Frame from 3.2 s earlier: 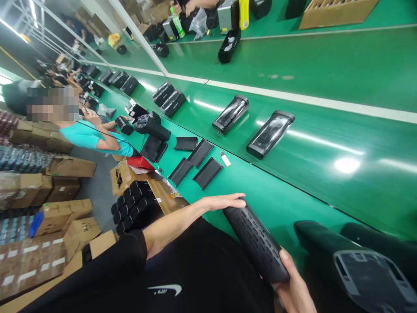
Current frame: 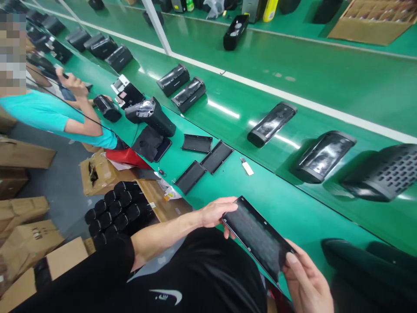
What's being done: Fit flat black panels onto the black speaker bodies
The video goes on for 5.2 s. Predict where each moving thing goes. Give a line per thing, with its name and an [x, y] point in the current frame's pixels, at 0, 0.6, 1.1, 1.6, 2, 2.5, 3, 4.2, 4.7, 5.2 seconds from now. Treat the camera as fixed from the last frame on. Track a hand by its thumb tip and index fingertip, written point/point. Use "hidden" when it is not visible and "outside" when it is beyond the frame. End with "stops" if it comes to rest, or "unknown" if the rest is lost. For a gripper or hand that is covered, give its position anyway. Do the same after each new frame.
flat black panel: [257, 237] [266, 238] [266, 235] [268, 236] [266, 235] [267, 232] [260, 227] [247, 203] [253, 203] [264, 218]
black speaker body: [368, 271] [368, 271] [368, 271] [368, 271] [368, 271] [368, 271] [368, 271] hidden hidden [305, 212]
left hand: [240, 208]/[240, 211] [241, 220]/[248, 213] [240, 222]/[248, 213] [243, 224]/[250, 214] [242, 224]/[249, 214] [242, 220]/[249, 211] [260, 202]/[266, 235] [235, 179]/[267, 201] [241, 185]/[270, 200] [270, 207]/[287, 200]
right hand: [288, 252]/[283, 239] [290, 250]/[284, 239] [289, 245]/[284, 237] [290, 246]/[283, 237] [289, 246]/[284, 236] [296, 242]/[290, 236] [301, 207]/[303, 204] unknown

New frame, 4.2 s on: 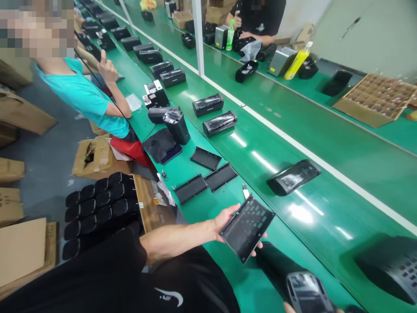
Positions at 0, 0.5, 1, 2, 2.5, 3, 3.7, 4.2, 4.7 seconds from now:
flat black panel: [247, 229] [252, 233] [254, 250] [252, 249] [252, 312] [268, 298] outside outside outside
black speaker body: hidden hidden [269, 260] [265, 247] [274, 309] [282, 291] outside outside outside
left hand: [238, 202]/[264, 233] [243, 210]/[266, 232] [268, 238]/[284, 237] [267, 228]/[270, 219] [241, 262]/[259, 230] [237, 243]/[240, 229] [238, 280]/[250, 248] [230, 275]/[245, 246] [230, 280]/[241, 248]

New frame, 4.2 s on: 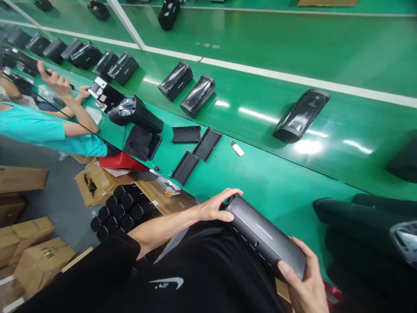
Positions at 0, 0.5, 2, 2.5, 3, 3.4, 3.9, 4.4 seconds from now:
flat black panel: [255, 248] [256, 252] [249, 228] [270, 215] [286, 129] [284, 98] [293, 103] [293, 103]
black speaker body: [265, 237] [262, 241] [267, 217] [303, 210] [299, 123] [284, 95] [284, 99] [284, 99]
flat black panel: [207, 144] [207, 144] [207, 144] [207, 144] [207, 144] [207, 144] [209, 148] [230, 178]
left hand: [234, 222]/[244, 194] [235, 226]/[241, 197] [251, 225]/[251, 211] [260, 187]/[262, 173] [286, 102]/[276, 97] [200, 132]/[201, 134] [195, 143]/[197, 143] [221, 149]/[226, 153]
right hand: [284, 256]/[293, 241] [281, 258]/[293, 241] [267, 232]/[274, 214] [278, 229]/[285, 218] [284, 145]/[276, 149] [283, 111]/[282, 121] [213, 151]/[215, 153] [239, 179]/[244, 179]

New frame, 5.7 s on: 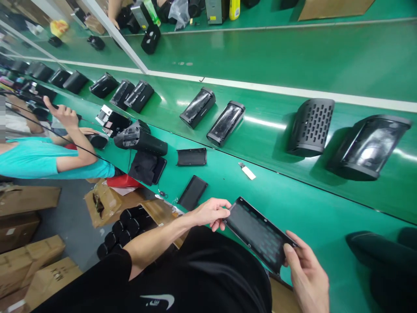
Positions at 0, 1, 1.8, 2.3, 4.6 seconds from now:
flat black panel: [261, 235] [260, 234] [259, 230] [246, 230] [257, 211]
black speaker body: [384, 256] [384, 256] [384, 256] [384, 256] [308, 225]
left hand: [233, 214]/[230, 215] [235, 219]/[231, 212] [232, 216]/[228, 210] [236, 186]/[238, 212] [246, 197]/[274, 210]
right hand: [285, 241]/[287, 233] [284, 236]/[288, 229] [285, 236]/[287, 227] [284, 226]/[275, 220] [285, 218]/[321, 193]

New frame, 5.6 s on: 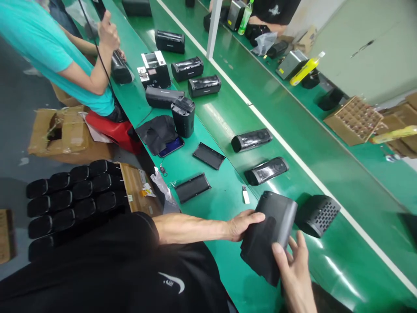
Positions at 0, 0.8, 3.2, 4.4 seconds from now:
flat black panel: [250, 237] [225, 276] [225, 281] [227, 253]
black speaker body: [270, 235] [238, 270] [234, 275] [223, 255]
left hand: [262, 216]/[267, 223] [226, 239]/[240, 219] [224, 243]/[231, 225] [234, 220]/[225, 224]
right hand: [273, 241]/[298, 233] [251, 309]/[253, 284] [242, 304]/[251, 285] [243, 266]/[234, 262]

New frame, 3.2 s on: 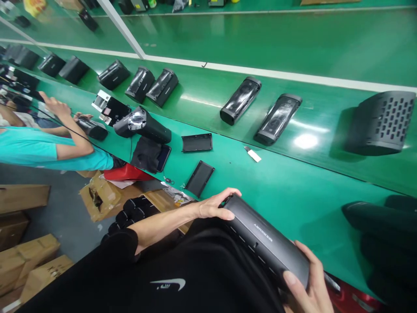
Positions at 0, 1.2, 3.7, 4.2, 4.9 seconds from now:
flat black panel: [257, 252] [260, 222] hidden hidden hidden
black speaker body: [267, 242] [258, 226] hidden [356, 131] [356, 131]
flat black panel: [199, 178] [199, 178] [221, 182] [256, 205] [254, 216]
left hand: [234, 220]/[241, 197] [247, 189]/[245, 196] [211, 172]/[213, 177] [233, 169]/[237, 182] [240, 195]/[244, 191]
right hand: [284, 267]/[296, 243] [282, 227]/[276, 226] unknown

